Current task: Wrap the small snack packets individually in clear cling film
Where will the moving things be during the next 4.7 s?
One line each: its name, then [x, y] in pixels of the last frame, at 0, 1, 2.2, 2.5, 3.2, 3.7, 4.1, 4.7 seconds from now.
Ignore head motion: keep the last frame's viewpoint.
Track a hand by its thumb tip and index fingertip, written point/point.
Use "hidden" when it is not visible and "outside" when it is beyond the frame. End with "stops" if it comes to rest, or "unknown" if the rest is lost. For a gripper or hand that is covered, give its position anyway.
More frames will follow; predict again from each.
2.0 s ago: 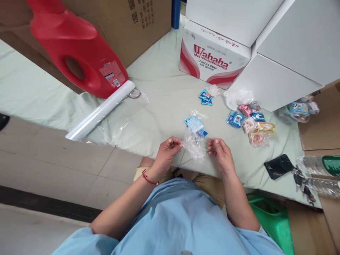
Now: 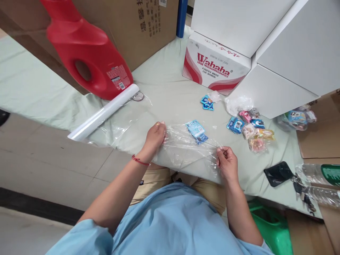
clear cling film sheet: [190, 151] [175, 137] [172, 141] [172, 141] [172, 141] [172, 141] [172, 141] [193, 142]
dark blue snack packet: [201, 138] [201, 138] [220, 147] [230, 146] [204, 145] [231, 150] [215, 161] [220, 175]
light blue snack packet: [195, 129] [195, 129] [195, 129] [195, 129] [198, 141] [225, 145] [209, 156] [213, 169]
right hand: [217, 148]/[220, 150] [212, 134]/[209, 133] [221, 143]/[228, 149] [231, 142]/[235, 147] [202, 147]/[205, 146] [228, 150]/[234, 142] [211, 160]/[212, 158] [213, 174]/[212, 170]

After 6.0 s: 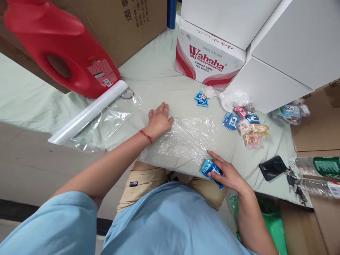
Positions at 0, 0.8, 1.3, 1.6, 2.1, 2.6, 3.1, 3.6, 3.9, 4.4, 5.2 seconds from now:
clear cling film sheet: [187, 139] [192, 140] [192, 140] [192, 140] [192, 140] [192, 140] [192, 140] [192, 140] [193, 134] [192, 128] [193, 128]
dark blue snack packet: [215, 174] [217, 175] [196, 139] [191, 137] [199, 133] [188, 134] [190, 137] [195, 137] stops
light blue snack packet: [208, 168] [210, 169] [189, 135] [183, 132] [183, 133] [183, 133] hidden hidden hidden hidden hidden
left hand: [172, 117]/[171, 108] [175, 126]/[176, 117] [175, 133]/[177, 122] [175, 133]/[177, 123] [175, 133]/[177, 123] [175, 133]/[177, 122] [174, 133]/[177, 123] [163, 139]/[170, 129] [158, 149]/[165, 147] [164, 114]/[165, 110] [192, 142]/[199, 136]
right hand: [209, 174]/[209, 171] [212, 176]/[210, 171] [190, 133]/[196, 137] [188, 133]/[189, 125] [196, 138]/[195, 128] [189, 138]/[187, 129] [190, 143]/[190, 133] [196, 174]/[198, 161] [204, 164]/[200, 163] [209, 137]/[207, 139] [211, 126]/[210, 128]

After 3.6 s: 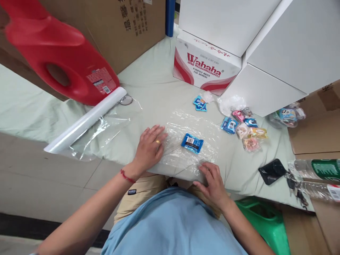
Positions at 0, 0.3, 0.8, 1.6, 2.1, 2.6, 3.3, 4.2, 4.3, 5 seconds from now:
clear cling film sheet: [191, 145] [192, 140] [191, 133] [193, 133] [191, 135] [184, 136] [189, 141] [198, 146] [196, 146] [181, 143]
dark blue snack packet: [192, 143] [192, 143] [192, 143] [192, 143] [192, 143] [190, 141] [189, 141] [194, 143] [193, 144] [181, 141]
left hand: [162, 145]/[169, 134] [157, 155]/[164, 153] [163, 120]/[164, 116] [192, 147]/[198, 141] [191, 148]/[197, 142] [188, 148]/[193, 147] [188, 141]/[172, 124] [196, 157]/[203, 150] [194, 157]/[202, 149] [190, 164]/[195, 157]
right hand: [196, 179]/[198, 167] [204, 169]/[199, 168] [208, 142]/[207, 144] [210, 131]/[209, 132] [198, 128]/[199, 126] [195, 147]/[187, 142] [192, 149]/[185, 147] [208, 149]/[210, 143] [209, 149]/[210, 147] [179, 141]/[183, 139]

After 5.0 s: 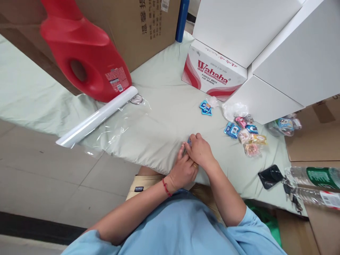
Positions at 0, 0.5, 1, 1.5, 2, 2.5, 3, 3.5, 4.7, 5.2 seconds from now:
clear cling film sheet: [190, 144] [191, 147] [207, 151] [223, 151] [240, 144] stops
dark blue snack packet: [190, 142] [191, 145] [207, 151] [223, 151] [240, 144] stops
clear cling film sheet: [213, 102] [213, 102] [213, 102] [213, 102] [213, 102] [213, 102] [212, 101] [214, 110] [198, 143] [199, 145]
left hand: [196, 165]/[200, 159] [191, 168]/[197, 165] [193, 155]/[191, 147] [198, 155]/[198, 149] [175, 147]/[176, 147] [175, 148]/[178, 148] [174, 149]/[178, 149] [175, 148]/[178, 148] [191, 145]/[191, 144] [193, 141]/[190, 142]
right hand: [186, 142]/[190, 140] [191, 147]/[190, 143] [214, 153]/[215, 151] [228, 153]/[230, 151] [244, 146]/[246, 144] [243, 127]/[242, 127] [217, 106]/[216, 102] [214, 112]/[214, 112] [210, 138]/[206, 139] [208, 139]/[206, 139]

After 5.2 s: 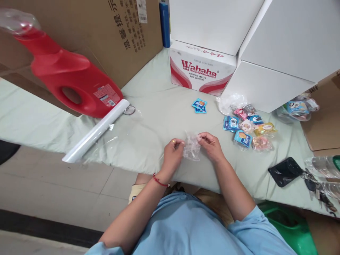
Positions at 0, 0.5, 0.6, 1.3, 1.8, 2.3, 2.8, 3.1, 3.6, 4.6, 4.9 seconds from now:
clear cling film sheet: [192, 146] [192, 142] [188, 140] [188, 141] [181, 120] [171, 130] [192, 150] [190, 142] [188, 137] [187, 145] [187, 145]
left hand: [184, 142]/[183, 144] [182, 138]/[180, 143] [176, 136]/[173, 141] [169, 132]/[170, 138] [151, 113]/[147, 112] [182, 140]/[175, 139] [192, 155]/[194, 156] [177, 143]/[172, 142] [168, 133]/[169, 129] [175, 140]/[177, 130] [174, 140]/[176, 130]
right hand: [198, 138]/[198, 138] [202, 134]/[202, 135] [204, 133]/[204, 133] [203, 134]/[203, 134] [218, 129]/[218, 129] [185, 168]/[181, 170] [202, 137]/[199, 129] [211, 130]/[212, 132] [209, 131]/[210, 133] [199, 101]/[205, 102] [201, 106]/[208, 103]

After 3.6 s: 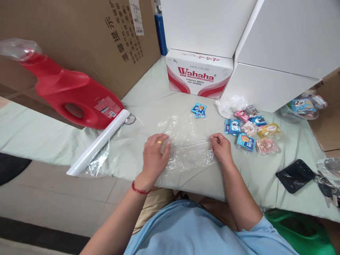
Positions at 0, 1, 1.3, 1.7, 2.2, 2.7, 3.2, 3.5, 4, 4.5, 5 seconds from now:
clear cling film sheet: [189, 144] [188, 151] [188, 151] [188, 151] [188, 151] [188, 151] [188, 151] [188, 151] [188, 151] [188, 138] [190, 139]
pair of blue snack packets: [199, 110] [199, 110] [202, 114] [210, 106] [198, 124] [184, 145] [186, 144] [186, 145] stops
left hand: [167, 142]/[169, 137] [175, 147]/[177, 136] [175, 147]/[177, 137] [174, 147]/[177, 137] [175, 147]/[176, 137] [175, 147]/[176, 138] [175, 147]/[176, 137] [175, 147]/[176, 136] [166, 184]/[171, 165] [166, 138]/[166, 141] [169, 158]/[176, 153]
right hand: [210, 136]/[211, 139] [198, 106]/[205, 106] [201, 111]/[208, 107] [211, 105]/[213, 98] [190, 132]/[184, 129] [187, 152]/[183, 137] [188, 150]/[185, 137] [188, 151]/[186, 138] [208, 180]/[205, 168] [208, 139]/[205, 140] [202, 125]/[201, 122]

